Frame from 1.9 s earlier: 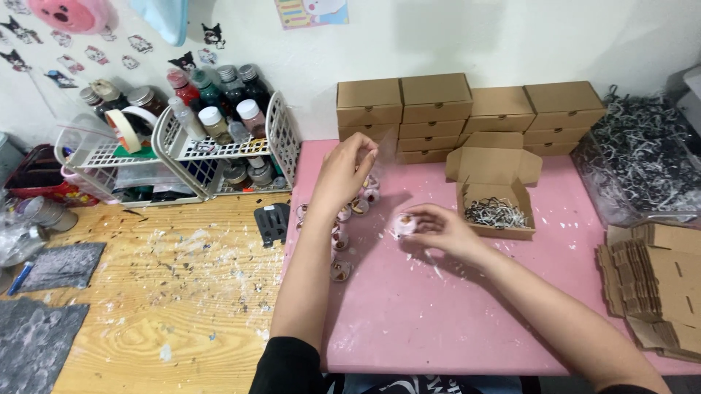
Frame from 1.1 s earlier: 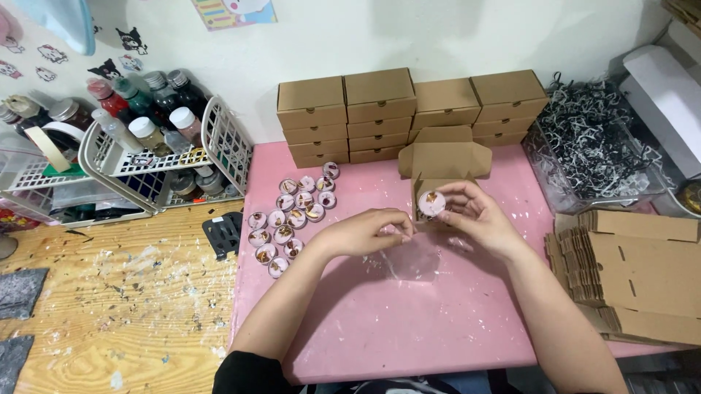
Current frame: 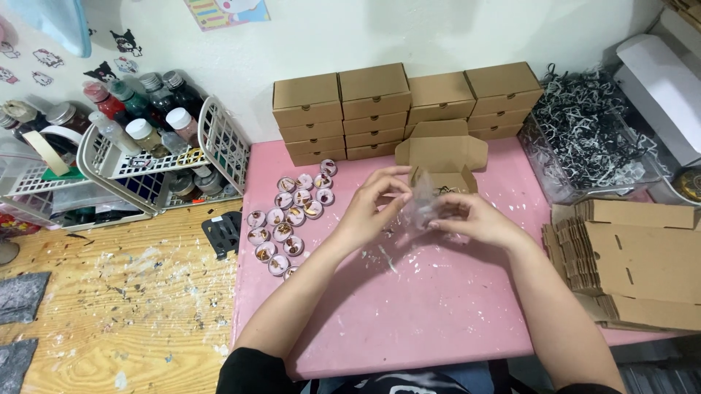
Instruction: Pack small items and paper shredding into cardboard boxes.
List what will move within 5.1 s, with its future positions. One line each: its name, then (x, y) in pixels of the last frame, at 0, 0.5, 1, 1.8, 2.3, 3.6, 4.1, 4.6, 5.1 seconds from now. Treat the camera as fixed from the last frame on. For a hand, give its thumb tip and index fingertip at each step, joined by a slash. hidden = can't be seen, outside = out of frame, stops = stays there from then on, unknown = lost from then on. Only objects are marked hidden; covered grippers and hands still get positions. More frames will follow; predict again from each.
brown cardboard box: (442, 173) (442, 173) (437, 187) (444, 189) (433, 196) (418, 199) stops
small round pink candle: (425, 217) (472, 174) (451, 196) (453, 206) (445, 211) hidden hidden hidden hidden
clear plastic bag: (418, 208) (455, 169) (435, 193) (440, 200) (424, 203) (424, 203) hidden hidden hidden
left hand: (411, 201)/(412, 199) (406, 203)/(401, 179) (420, 226)/(401, 180) (426, 228)/(424, 201) (423, 241)/(407, 183) (409, 225)/(378, 178) (412, 214)/(379, 176) (404, 208)/(386, 180) (405, 209)/(386, 182)
right hand: (436, 225)/(427, 206) (483, 172)/(490, 150) (454, 193)/(455, 173) (458, 215)/(460, 197) (468, 184)/(461, 188) (438, 197)/(448, 167) (438, 202)/(446, 170) (440, 211)/(435, 179) (438, 209)/(434, 182)

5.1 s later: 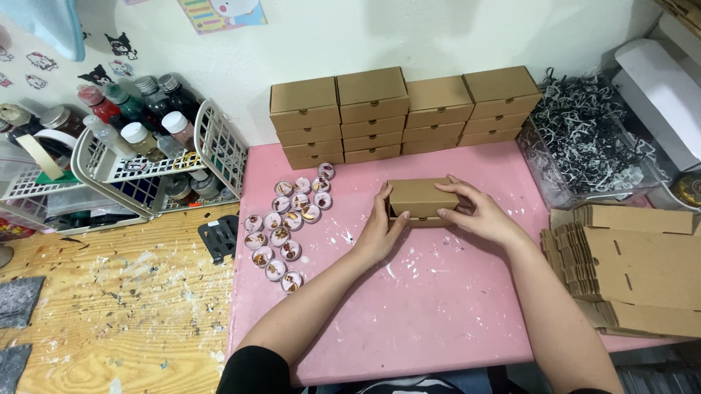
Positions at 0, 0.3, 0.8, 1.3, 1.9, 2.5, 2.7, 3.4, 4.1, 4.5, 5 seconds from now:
brown cardboard box: (423, 201) (423, 202) (419, 202) (419, 192) (459, 107) (442, 78) stops
brown cardboard box: (644, 268) (644, 268) (644, 268) (644, 268) (644, 268) (644, 268) (644, 268) outside (552, 176) (430, 216) (422, 222)
left hand: (407, 213)/(388, 186) (404, 211)/(388, 188) (396, 208)/(384, 184) (395, 209)/(378, 177) (361, 142)/(342, 102) (358, 135)/(342, 96) (380, 131)/(341, 91) (571, 283)/(576, 245) (486, 208)/(497, 193) (390, 268)/(391, 194) (394, 261)/(397, 230)
right hand: (440, 213)/(436, 186) (440, 210)/(435, 187) (447, 209)/(450, 178) (447, 205)/(451, 167) (500, 114)/(498, 108) (448, 88)/(470, 69) (464, 96)/(498, 65) (596, 233)/(599, 239) (502, 253)/(502, 245) (418, 289)/(409, 279) (490, 234)/(480, 202)

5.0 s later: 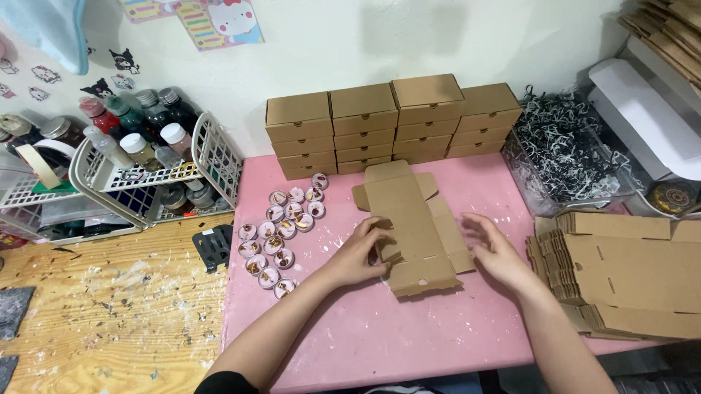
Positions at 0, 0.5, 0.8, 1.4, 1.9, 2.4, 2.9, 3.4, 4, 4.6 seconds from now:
brown cardboard box: (414, 230) (423, 242) (423, 244) (422, 234) (421, 233) (421, 233) (429, 222) (412, 186) stops
bunch of black and white shredded paper: hidden hidden hidden hidden hidden hidden hidden hidden (576, 168) (530, 155)
left hand: (388, 269)/(390, 239) (401, 296)/(406, 233) (391, 324)/(407, 234) (401, 288)/(398, 232) (405, 278)/(394, 268) (405, 276)/(393, 272) (408, 272)/(397, 259) (388, 226)/(390, 213) (529, 198)/(533, 156) (505, 138)/(512, 128)
right hand: (479, 242)/(468, 213) (429, 287)/(432, 219) (426, 283)/(429, 227) (457, 242)/(427, 229) (429, 262)/(435, 260) (432, 252)/(436, 265) (458, 207)/(472, 188) (470, 184)/(480, 154) (563, 171)/(565, 157) (574, 177)/(574, 168)

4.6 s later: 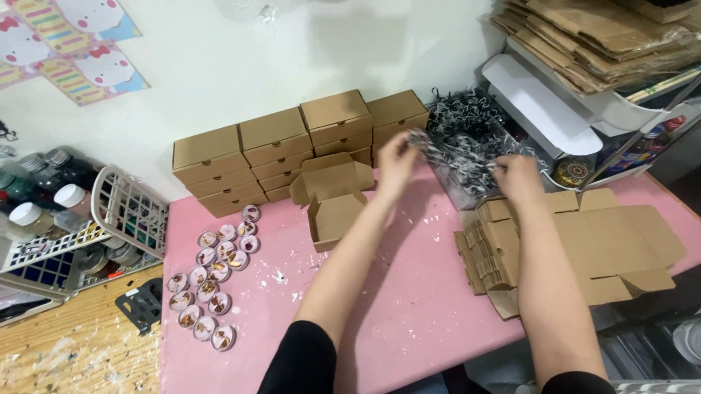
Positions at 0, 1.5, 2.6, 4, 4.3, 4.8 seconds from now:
brown cardboard box: (334, 206) (332, 212) (331, 207) (349, 202) stops
bunch of black and white shredded paper: (447, 156) (333, 227) (345, 225) (359, 222) stops
left hand: (419, 146)/(422, 135) (322, 233)/(313, 213) (343, 249)/(343, 239) (352, 245)/(354, 236) (355, 247)/(355, 234) (358, 248)/(355, 230)
right hand: (491, 170)/(490, 161) (354, 215)/(342, 203) (465, 149)/(461, 145) (459, 170)/(463, 168) (448, 167)/(464, 162) (457, 169)/(470, 166)

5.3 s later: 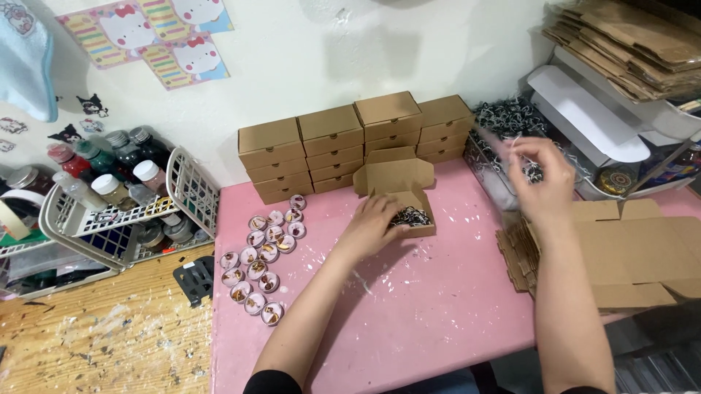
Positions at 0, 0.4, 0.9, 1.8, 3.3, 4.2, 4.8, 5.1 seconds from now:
bunch of black and white shredded paper: (411, 217) (399, 219) (399, 219) (387, 215) stops
clear plastic bag: (493, 142) (406, 202) (381, 194) (356, 180) (370, 199) (361, 203) (298, 177) (295, 174)
left hand: (407, 228)/(400, 204) (388, 203)/(378, 163) (364, 201)/(364, 191) (349, 192)/(343, 181) (368, 208)/(363, 193) (345, 201)/(342, 197) (285, 185)/(280, 184) (281, 185)/(276, 184)
right hand: (510, 154)/(511, 153) (428, 207)/(424, 199) (415, 208)/(411, 201) (383, 216)/(381, 199) (385, 209)/(383, 203) (376, 230)/(374, 232) (322, 268)/(320, 252) (285, 259)/(296, 236)

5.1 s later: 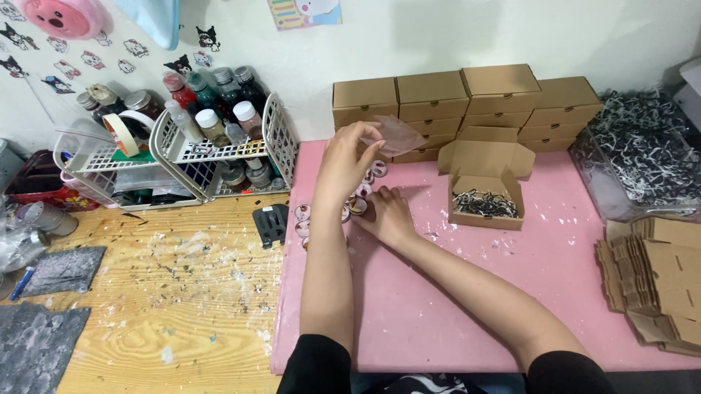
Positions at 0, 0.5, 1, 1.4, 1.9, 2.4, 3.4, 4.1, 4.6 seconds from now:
clear plastic bag: (398, 135) (397, 135) (420, 167) (463, 219) (489, 225) (495, 234) (483, 250) (491, 214) (497, 174)
small round pink candle: (358, 206) (398, 203) (490, 180) (513, 171) (498, 195) (503, 202) (499, 227) (495, 213) (522, 186)
left hand: (382, 143)/(376, 141) (382, 144)/(376, 140) (402, 165)/(399, 163) (451, 208)/(451, 205) (478, 225)/(485, 222) (488, 228)/(491, 224) (491, 225)/(489, 220) (488, 196)/(481, 192) (464, 166)/(458, 163)
right hand: (356, 220)/(370, 199) (396, 221)/(397, 197) (488, 196)/(494, 169) (515, 187)/(515, 162) (506, 198)/(502, 187) (505, 201)/(500, 192) (499, 218)/(489, 213) (504, 199)/(495, 196) (523, 184)/(525, 168)

